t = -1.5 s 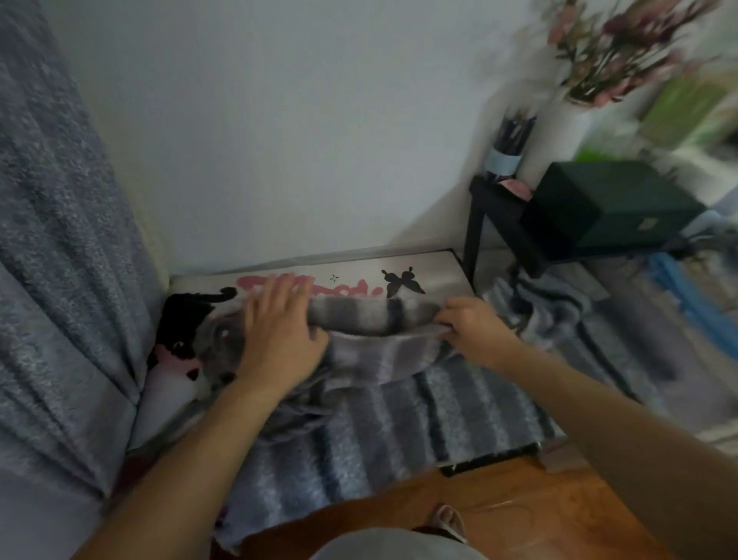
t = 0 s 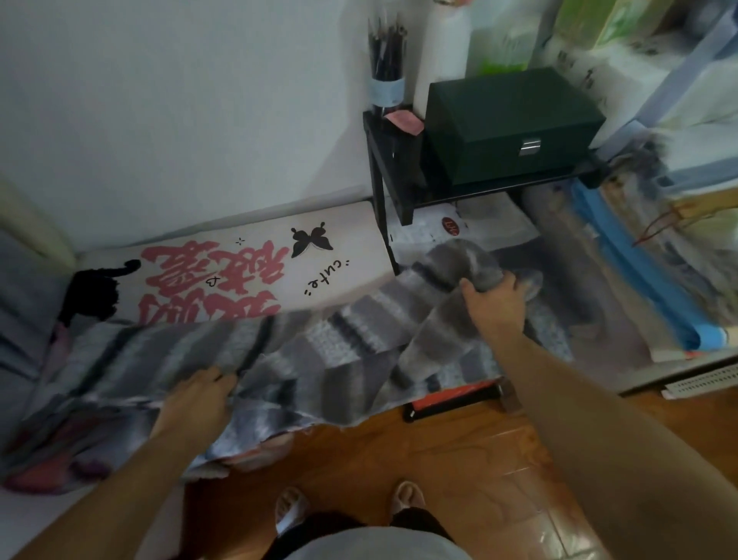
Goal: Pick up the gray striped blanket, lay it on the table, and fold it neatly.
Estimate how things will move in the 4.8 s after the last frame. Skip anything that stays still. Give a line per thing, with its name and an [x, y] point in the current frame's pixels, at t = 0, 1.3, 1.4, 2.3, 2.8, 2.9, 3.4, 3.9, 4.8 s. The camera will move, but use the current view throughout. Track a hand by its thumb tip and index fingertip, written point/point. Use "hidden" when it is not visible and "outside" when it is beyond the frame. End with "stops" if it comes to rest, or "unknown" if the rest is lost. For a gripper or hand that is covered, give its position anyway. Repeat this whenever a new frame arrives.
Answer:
gray striped fringed blanket: [317, 364] [350, 360] [358, 329] [403, 322] [202, 168] outside hidden hidden outside
left hand: [219, 407]/[226, 386] [203, 363]/[202, 348] [207, 364]/[189, 339] [479, 130]/[457, 135] unknown
right hand: [466, 280]/[506, 276] [627, 180]/[622, 168] [569, 118]/[578, 101] [553, 260]/[558, 251] outside unknown

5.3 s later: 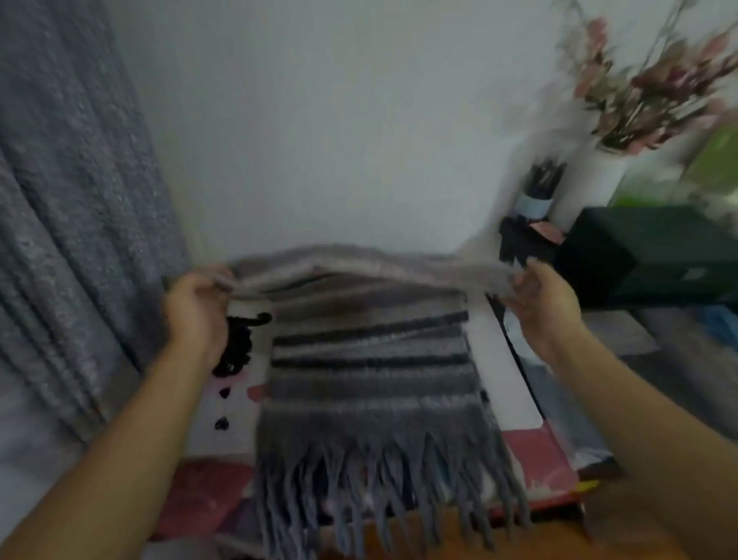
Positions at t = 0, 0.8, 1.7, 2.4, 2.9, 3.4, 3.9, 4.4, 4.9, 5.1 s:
gray striped fringed blanket: [371, 375] [367, 332] [379, 397] [371, 413] [365, 389] [367, 406] [360, 403] [362, 403] stops
left hand: [216, 284]/[225, 283] [235, 235]/[221, 199] [288, 407]/[264, 415] [253, 465]/[252, 474] [253, 297]/[268, 296] [259, 400]/[258, 395] [250, 486]/[251, 495] [260, 478]/[266, 489] [246, 493]/[254, 504] [241, 488]/[240, 516]
right hand: [519, 268]/[521, 286] [515, 226]/[509, 217] [472, 406]/[473, 410] [476, 412]/[471, 417] [478, 293]/[472, 295] [480, 390]/[474, 386] [482, 486]/[492, 487] [485, 454]/[490, 469] [495, 461]/[496, 471] [496, 474]/[503, 469]

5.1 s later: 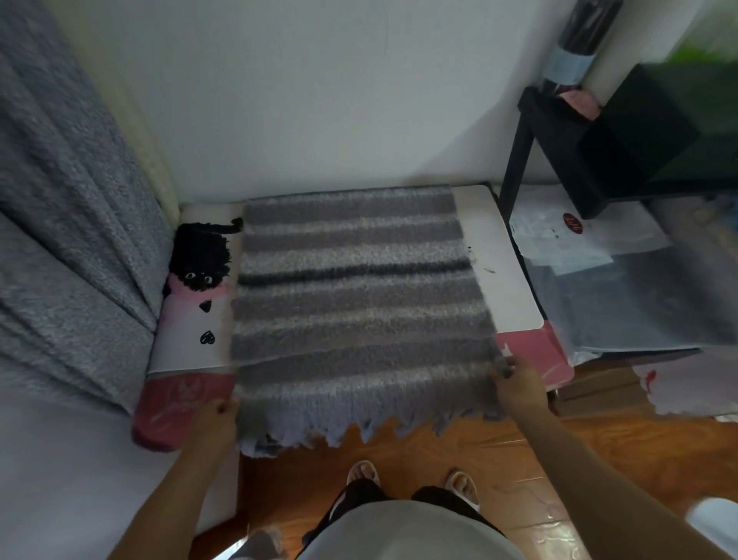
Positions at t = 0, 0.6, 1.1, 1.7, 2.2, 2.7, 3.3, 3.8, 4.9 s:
left hand: [235, 396]/[239, 421] [229, 319]/[219, 308] [239, 404]/[233, 381] [328, 325]/[318, 296] [337, 263]/[331, 263] [313, 238]/[311, 209] [350, 273]/[335, 256] [333, 338]/[317, 315] [328, 302]/[315, 278]
right hand: [495, 372]/[501, 367] [492, 290]/[495, 286] [504, 374]/[504, 366] [423, 307]/[428, 283] [354, 238]/[358, 225] [413, 226]/[413, 207] [401, 259]/[406, 240] [443, 306]/[451, 286] [370, 204]/[371, 188]

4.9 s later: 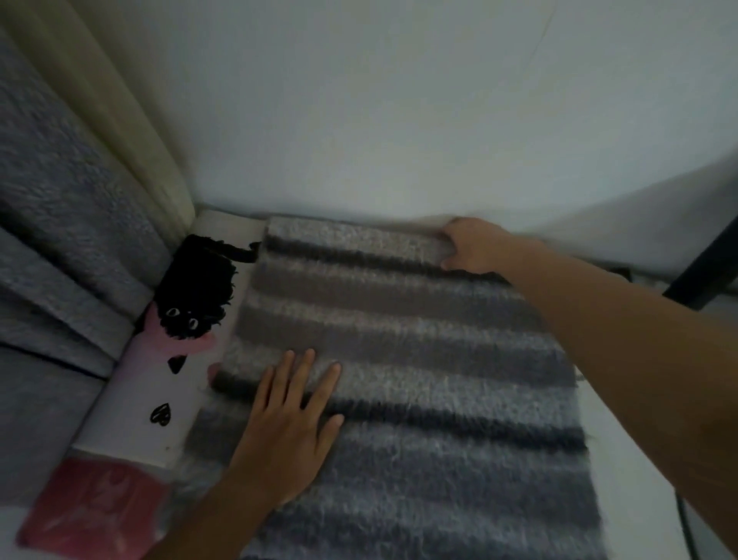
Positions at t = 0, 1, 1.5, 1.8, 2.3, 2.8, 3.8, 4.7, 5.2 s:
gray striped fringed blanket: [398, 393] [384, 482] [384, 496] [388, 491] [383, 493] [392, 432] [402, 400] [384, 497] [386, 505]
left hand: [336, 412]/[330, 364] [211, 486]/[193, 446] [276, 498]/[272, 421] [228, 438]/[182, 391] [186, 518]/[192, 506] [352, 366]/[348, 334] [375, 419]/[375, 370] [202, 465]/[192, 411] [188, 493]/[187, 433]
right hand: [438, 264]/[446, 239] outside/[487, 491] [611, 507]/[636, 480] [594, 433]/[574, 449] [580, 556]/[591, 558] [479, 352]/[483, 328] [383, 262]/[390, 232] [382, 546]/[333, 486] [437, 511]/[445, 474]

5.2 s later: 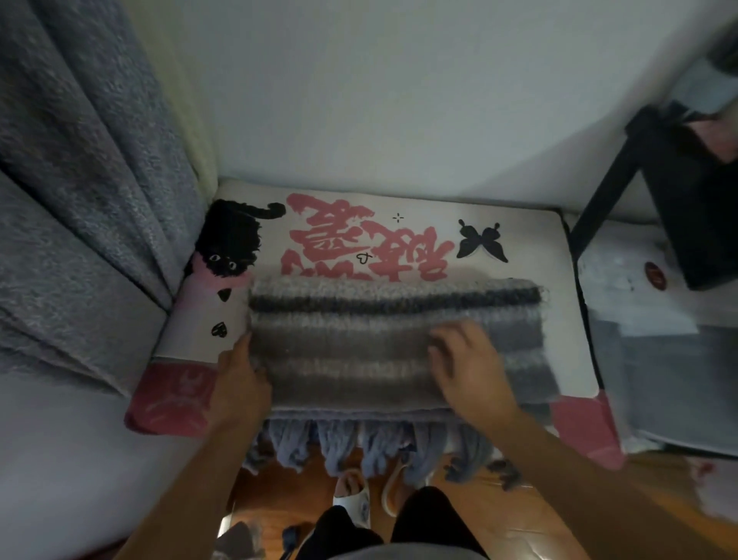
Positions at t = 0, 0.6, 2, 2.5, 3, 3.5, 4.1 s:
gray striped fringed blanket: [398, 364] [388, 367] [390, 366] [389, 370] [321, 372] [380, 375] [426, 361]
left hand: [257, 369]/[249, 332] [400, 357]/[394, 312] [305, 313]/[286, 283] [289, 318]/[252, 300] [240, 320]/[235, 317] [374, 327]/[357, 275] [479, 400]/[463, 345]
right hand: [433, 350]/[436, 332] [545, 385]/[553, 387] [489, 314]/[512, 294] [368, 341]/[381, 308] [346, 353]/[354, 310] [420, 357]/[408, 328] [458, 370]/[464, 365]

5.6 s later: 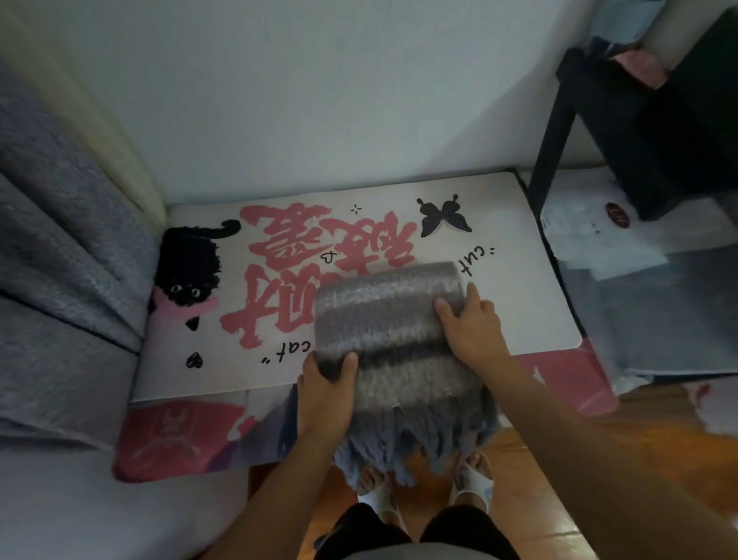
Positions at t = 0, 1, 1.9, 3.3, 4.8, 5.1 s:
gray striped fringed blanket: [398, 358] [394, 378] [387, 371] outside outside outside
left hand: [352, 350]/[315, 346] [410, 349]/[396, 305] [348, 379]/[316, 347] outside outside outside
right hand: [439, 301]/[466, 289] [395, 297]/[398, 272] [432, 352]/[460, 335] outside outside outside

